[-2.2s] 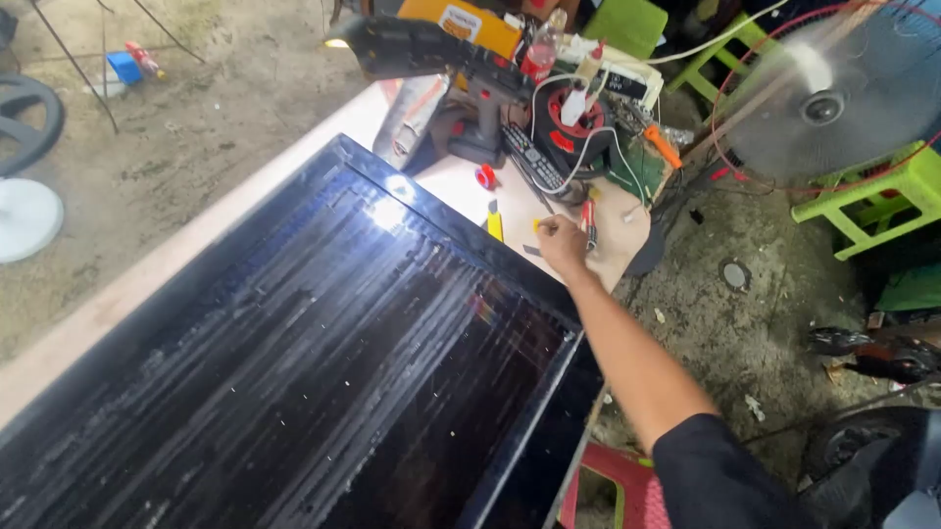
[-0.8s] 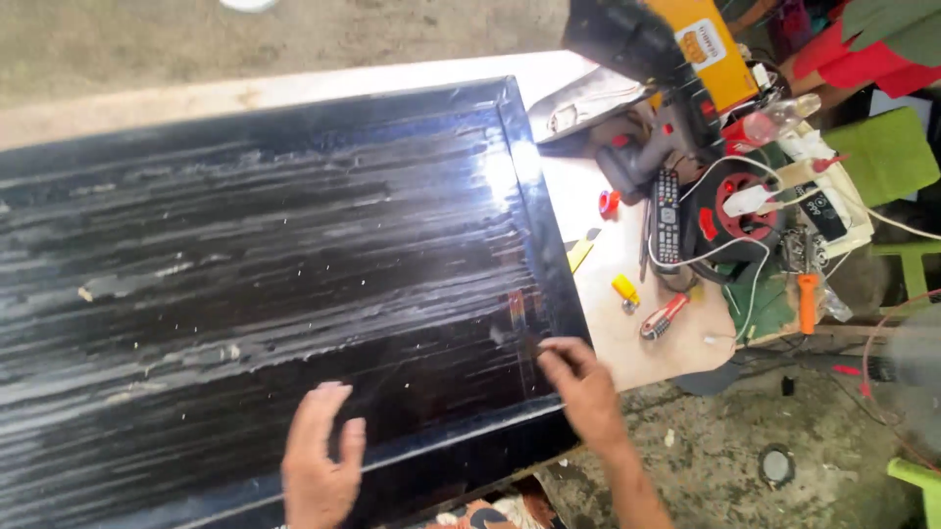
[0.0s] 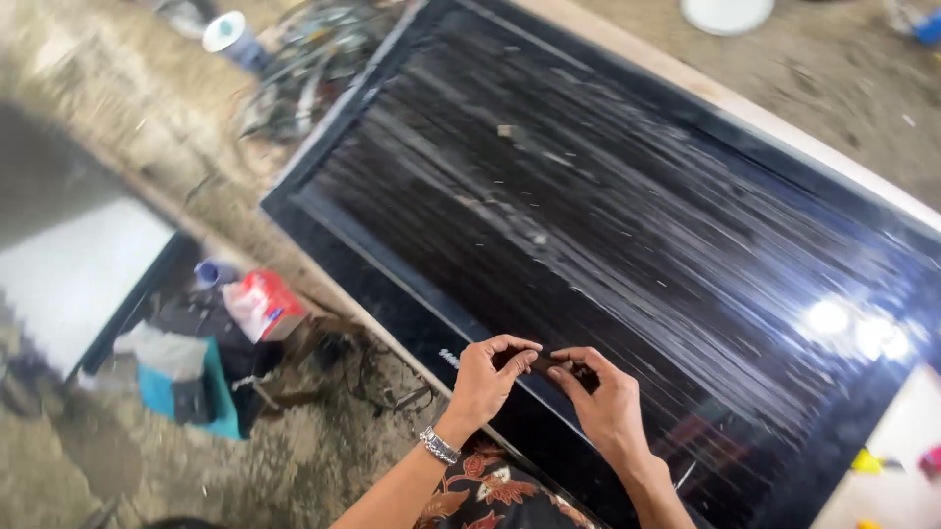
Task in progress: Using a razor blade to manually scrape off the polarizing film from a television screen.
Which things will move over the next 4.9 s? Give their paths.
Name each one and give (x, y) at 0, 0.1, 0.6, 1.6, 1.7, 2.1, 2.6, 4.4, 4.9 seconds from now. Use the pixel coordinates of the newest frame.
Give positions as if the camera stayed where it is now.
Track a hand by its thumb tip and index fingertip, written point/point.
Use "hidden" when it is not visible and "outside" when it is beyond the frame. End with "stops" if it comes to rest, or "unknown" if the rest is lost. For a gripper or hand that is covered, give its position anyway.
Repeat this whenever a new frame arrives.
steel razor blade: (544, 360) (501, 344) (360, 210) (286, 174) (284, 174) (290, 180) (294, 183) (386, 234) hidden
left hand: (536, 353)/(540, 350) (493, 340)/(499, 339) (300, 230)/(275, 210) (296, 187)/(289, 172) (281, 180)/(283, 175) (277, 188)/(276, 186) (285, 188)/(281, 190) (362, 233)/(363, 238) (302, 269)/(305, 256)
right hand: (552, 375)/(551, 360) (510, 358)/(506, 344) (360, 213)/(356, 206) (278, 165)/(278, 163) (269, 162)/(275, 164) (290, 170)/(293, 164) (297, 173)/(302, 171) (394, 220)/(397, 219) unknown

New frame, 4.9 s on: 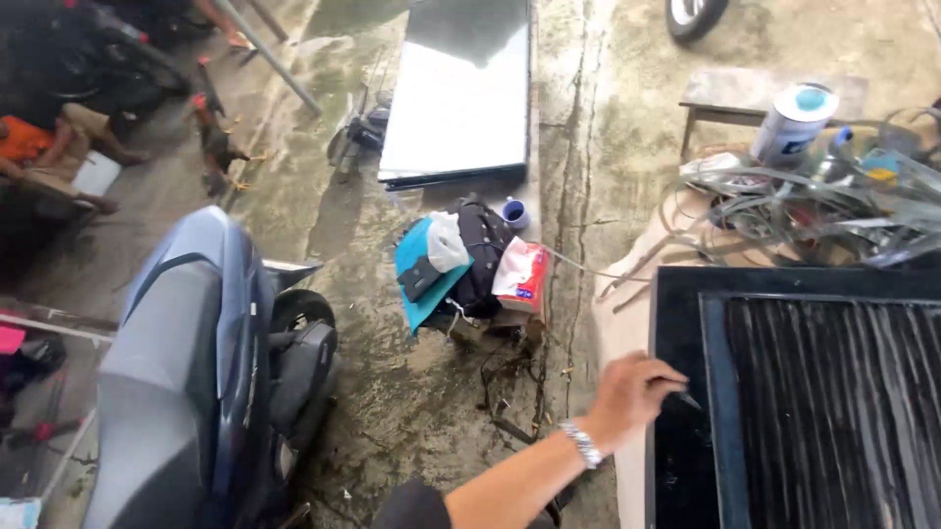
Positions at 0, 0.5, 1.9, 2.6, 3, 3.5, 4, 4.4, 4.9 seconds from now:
steel razor blade: hidden hidden (772, 337) (759, 324) (769, 314) (872, 514) outside outside outside
left hand: (659, 383)/(676, 379) (555, 440)/(555, 412) (708, 367)/(677, 317) (751, 323)/(753, 317) (705, 309)/(699, 273) (822, 445)/(846, 417) outside outside outside

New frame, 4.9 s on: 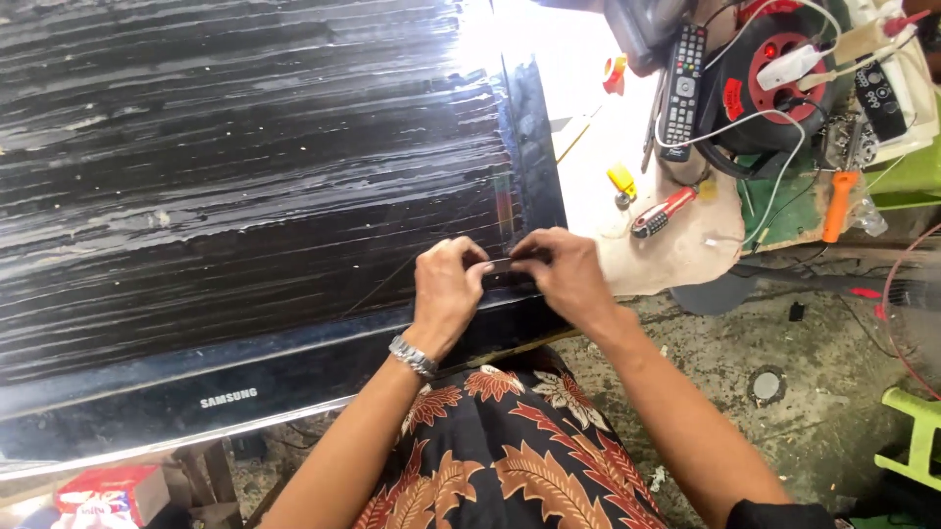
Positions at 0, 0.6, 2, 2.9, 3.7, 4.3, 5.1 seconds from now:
steel razor blade: (500, 266) (489, 293) (478, 283) (480, 289) (485, 304) (534, 268) (459, 280)
left hand: (490, 265)/(485, 261) (474, 296)/(477, 296) (256, 248)/(239, 245) (466, 291)/(454, 285) (477, 313)/(472, 303) (401, 292)/(415, 289) (419, 278)/(415, 268)
right hand: (511, 265)/(509, 256) (514, 289)/(505, 290) (503, 285)/(501, 276) (499, 286)/(491, 286) (501, 296)/(494, 297) (563, 286)/(566, 271) (491, 275)/(483, 267)

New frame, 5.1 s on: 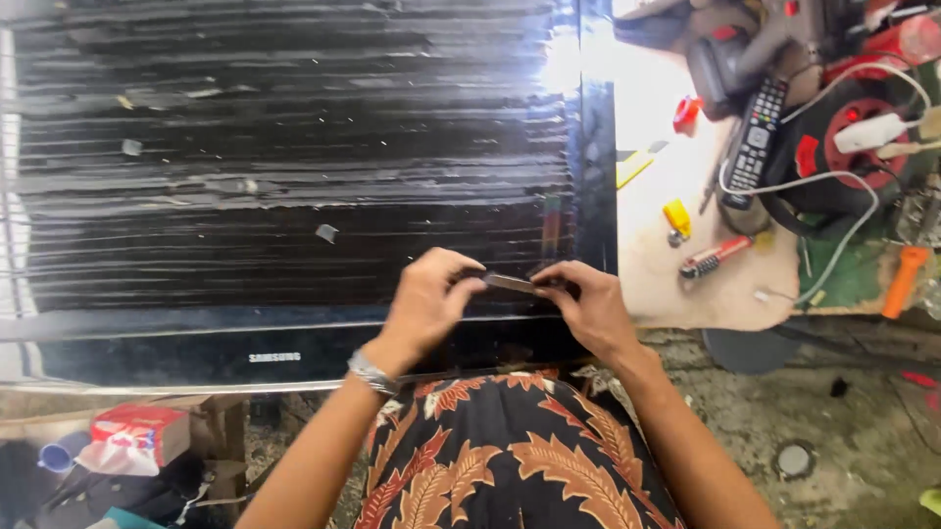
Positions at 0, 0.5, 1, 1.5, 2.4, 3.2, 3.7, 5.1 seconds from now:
steel razor blade: (510, 284) (508, 289) (506, 301) (502, 311) (488, 288) (489, 300) (488, 307) (495, 313)
left hand: (473, 275)/(471, 265) (494, 288)/(489, 284) (488, 303)/(483, 304) (494, 321)/(489, 308) (442, 245)/(431, 249) (476, 299)/(466, 299) (481, 318)/(471, 301) (460, 308)/(466, 306)
right hand: (540, 284)/(534, 275) (525, 286)/(521, 280) (529, 303)/(521, 302) (531, 306)/(524, 303) (512, 292)/(510, 284) (514, 301)/(507, 301) (521, 301)/(511, 300) (522, 319)/(509, 318)

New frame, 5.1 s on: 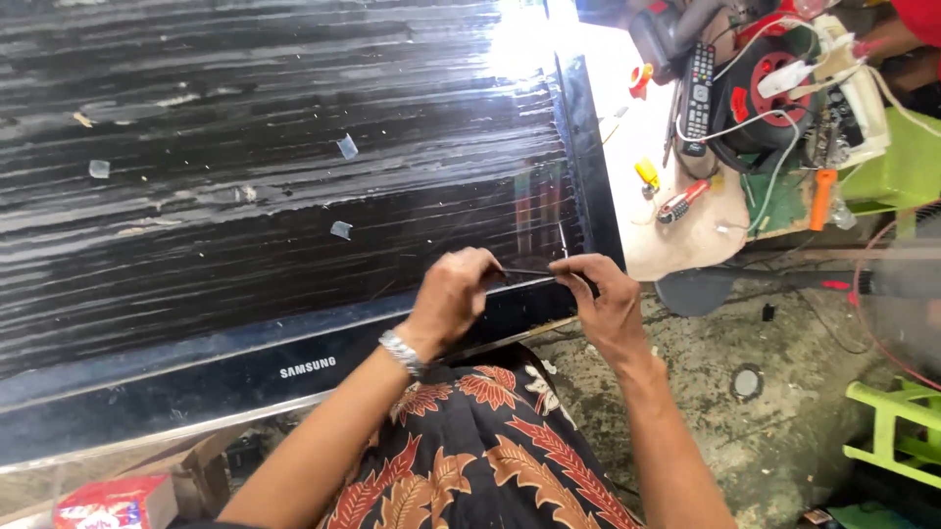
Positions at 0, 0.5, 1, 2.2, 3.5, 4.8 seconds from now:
steel razor blade: (529, 272) (484, 256) (489, 256) (504, 282) (476, 254) (483, 278)
left hand: (487, 278)/(494, 274) (452, 258)/(445, 235) (474, 262)/(467, 260) (491, 292)/(486, 285) (465, 259)/(465, 256) (462, 280)/(470, 282)
right hand: (563, 268)/(551, 269) (510, 249)/(508, 243) (502, 249)/(501, 244) (526, 275)/(518, 273) (490, 253)/(487, 244) (497, 273)/(495, 271)

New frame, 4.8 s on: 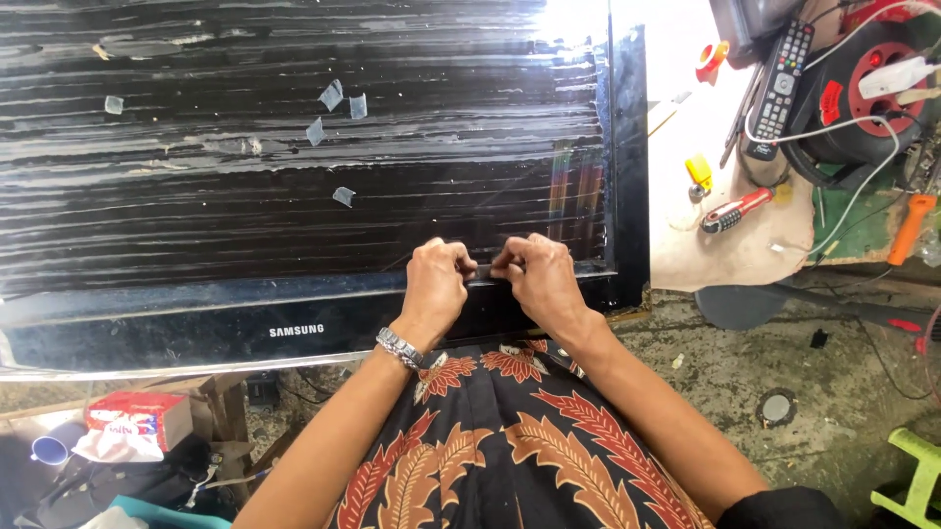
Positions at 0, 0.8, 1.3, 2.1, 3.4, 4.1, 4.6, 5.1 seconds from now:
steel razor blade: (484, 272) (514, 239) (463, 253) (467, 260) (513, 240) (441, 252) (441, 250) (447, 257)
small translucent film scrap: hidden hidden hidden hidden (483, 233) (346, 185) (255, 153) (267, 149)
left hand: (463, 270)/(470, 274) (437, 232)/(452, 244) (448, 245)/(443, 237) (456, 261)/(446, 262) (466, 281)/(461, 284) (341, 180)/(332, 183) (275, 176)/(276, 170) (434, 250)/(433, 247)
right hand: (500, 269)/(497, 266) (532, 246)/(532, 237) (478, 255)/(481, 247) (486, 258)/(483, 254) (538, 253)/(539, 250) (463, 258)/(464, 250) stops

